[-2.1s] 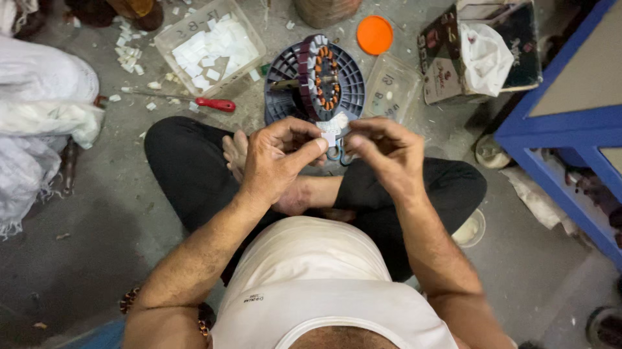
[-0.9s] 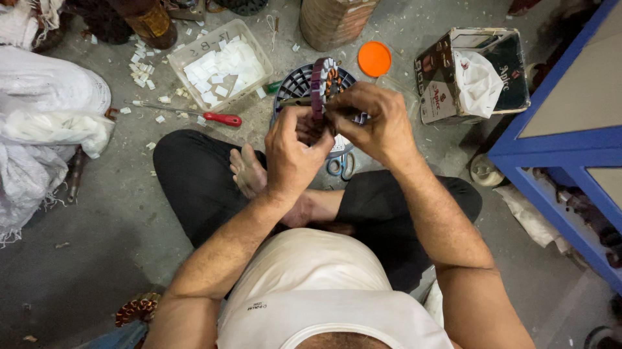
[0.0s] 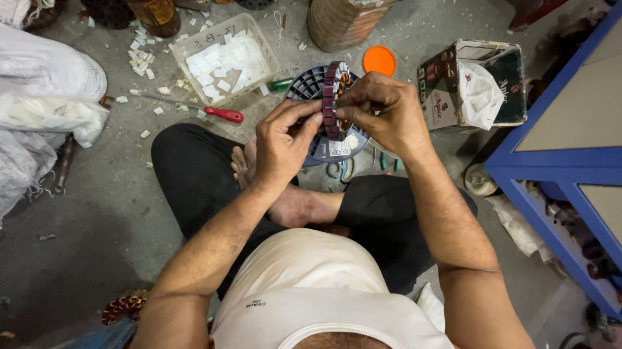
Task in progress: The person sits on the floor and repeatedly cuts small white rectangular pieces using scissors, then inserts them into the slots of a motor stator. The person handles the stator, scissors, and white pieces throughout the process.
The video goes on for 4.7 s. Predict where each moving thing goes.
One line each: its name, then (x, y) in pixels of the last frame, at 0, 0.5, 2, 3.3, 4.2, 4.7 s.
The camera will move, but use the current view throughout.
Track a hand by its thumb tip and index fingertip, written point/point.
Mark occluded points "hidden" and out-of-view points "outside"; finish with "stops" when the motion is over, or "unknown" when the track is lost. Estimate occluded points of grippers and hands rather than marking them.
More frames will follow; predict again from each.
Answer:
blue-handled scissors: (341, 168) (341, 168) (341, 168) (337, 153) (377, 173) (358, 192)
small white insulation piece: hidden hidden hidden hidden (341, 148) (364, 162)
left hand: (320, 116)/(320, 102) (324, 119)/(322, 109) (283, 105)/(283, 93) (227, 49)/(226, 48) (332, 154)/(333, 141) (359, 164)/(360, 153)
right hand: (338, 113)/(343, 104) (342, 113)/(343, 106) (389, 125)/(397, 112) (330, 157)/(343, 132) (365, 214)/(377, 167) (351, 239)/(357, 182)

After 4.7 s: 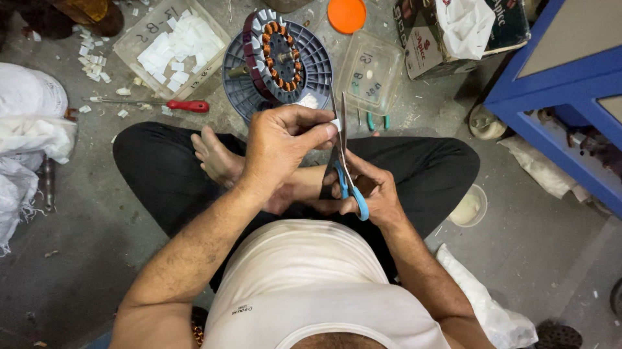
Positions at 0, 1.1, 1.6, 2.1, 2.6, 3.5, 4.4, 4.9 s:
blue-handled scissors: (343, 160) (339, 153) (329, 124) (321, 138) stops
small white insulation piece: (335, 125) (330, 127) (315, 140) (305, 123) (305, 137) hidden hidden hidden
left hand: (330, 128)/(330, 117) (326, 129)/(327, 118) (309, 145)/(307, 134) (299, 128)/(300, 120) (300, 138)/(295, 136) (293, 94)/(269, 76) (301, 96)/(280, 67) (304, 95)/(280, 72)
right hand: (340, 211)/(341, 150) (334, 205)/(339, 150) (328, 125)/(330, 98) (344, 110)/(343, 99) (311, 140)/(311, 131) (295, 82)/(288, 63) (301, 76)/(291, 63) (306, 72)/(299, 59)

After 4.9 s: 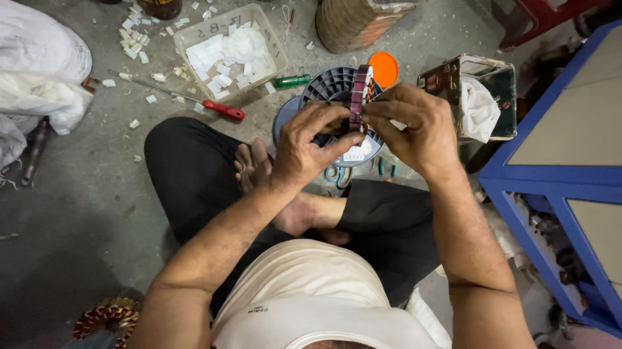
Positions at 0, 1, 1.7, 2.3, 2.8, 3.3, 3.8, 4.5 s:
blue-handled scissors: (339, 174) (339, 174) (339, 174) (338, 171) (339, 172) (340, 170) (323, 168) (413, 180)
small white insulation piece: hidden hidden hidden hidden hidden (240, 64) (282, 142) (354, 159)
left hand: (360, 137)/(347, 112) (341, 158)/(349, 79) (247, 44)/(238, 23) (231, 84)/(227, 71) (237, 83)/(234, 71) (240, 65)/(238, 61) (277, 153)/(276, 141) (348, 164)/(350, 151)
right hand: (367, 118)/(367, 106) (379, 143)/(381, 130) (329, 167)/(339, 151) (318, 170)/(336, 154) (320, 165)/(331, 160) (330, 163)/(335, 145) (315, 150)/(331, 135) (357, 212)/(363, 160)

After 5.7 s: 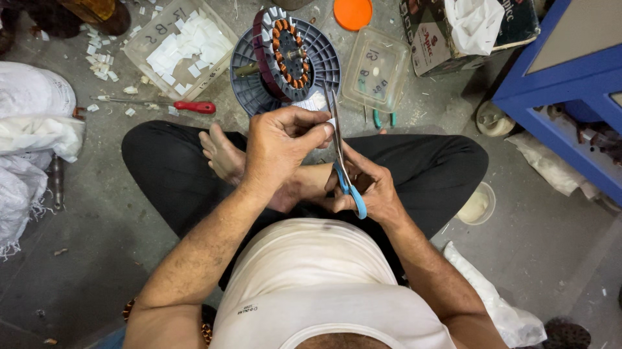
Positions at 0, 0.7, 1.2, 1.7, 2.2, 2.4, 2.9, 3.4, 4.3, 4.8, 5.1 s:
blue-handled scissors: (339, 153) (339, 152) (338, 127) (329, 137) stops
small white insulation piece: (331, 123) (330, 123) (309, 124) (304, 120) (308, 136) (307, 128) (302, 96) (297, 61) hidden hidden hidden
left hand: (327, 127)/(327, 116) (325, 128)/(325, 116) (301, 129)/(299, 120) (295, 124)/(296, 117) (303, 136)/(300, 130) (300, 124)/(297, 121) (284, 97)/(278, 87) (287, 90)/(278, 69) (281, 77)/(274, 62) (284, 81)/(278, 69) (283, 86)/(276, 74)
right hand: (334, 208)/(339, 142) (328, 202)/(337, 140) (330, 133)/(335, 105) (343, 117)/(342, 105) (314, 137)/(316, 125) (314, 139)/(307, 116) (299, 69)/(293, 52) (307, 68)/(304, 46) (304, 70)/(296, 59) (303, 73)/(302, 61) (304, 82)/(300, 63)

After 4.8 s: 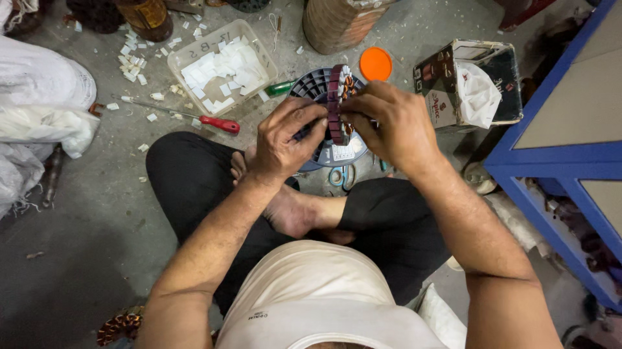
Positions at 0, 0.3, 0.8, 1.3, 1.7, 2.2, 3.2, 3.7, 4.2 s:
blue-handled scissors: (343, 174) (343, 174) (343, 174) (343, 174) (343, 174) (350, 160) (353, 162) stops
left hand: (324, 120)/(323, 109) (321, 124)/(320, 113) (311, 140)/(307, 95) (316, 155)/(323, 63) (275, 80)/(253, 24) (222, 93)/(215, 78) (226, 99)/(227, 91) (230, 87)/(226, 75) (228, 71)/(217, 76)
right hand: (345, 117)/(346, 107) (344, 125)/(346, 109) (387, 126)/(388, 114) (324, 169)/(332, 156) (329, 162)/(336, 147) (330, 164)/(342, 139) (335, 162)/(344, 137) stops

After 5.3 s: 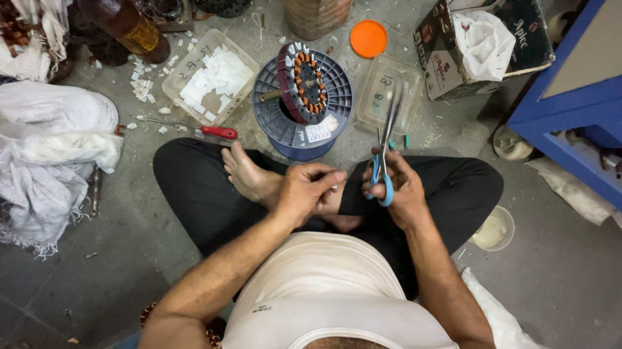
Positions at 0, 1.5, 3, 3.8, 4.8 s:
blue-handled scissors: (385, 147) (399, 143) (359, 171) (358, 158) (340, 160)
small white insulation piece: (334, 187) (356, 160) (354, 137) (349, 139) (331, 142)
left hand: (345, 173)/(345, 174) (350, 161)/(352, 154) (351, 139)/(352, 130) (345, 141)/(346, 132) (324, 145)/(324, 138)
right hand: (368, 190)/(375, 151) (360, 182)/(384, 142) (351, 220)/(360, 160) (347, 201)/(363, 147) (349, 146)/(348, 134)

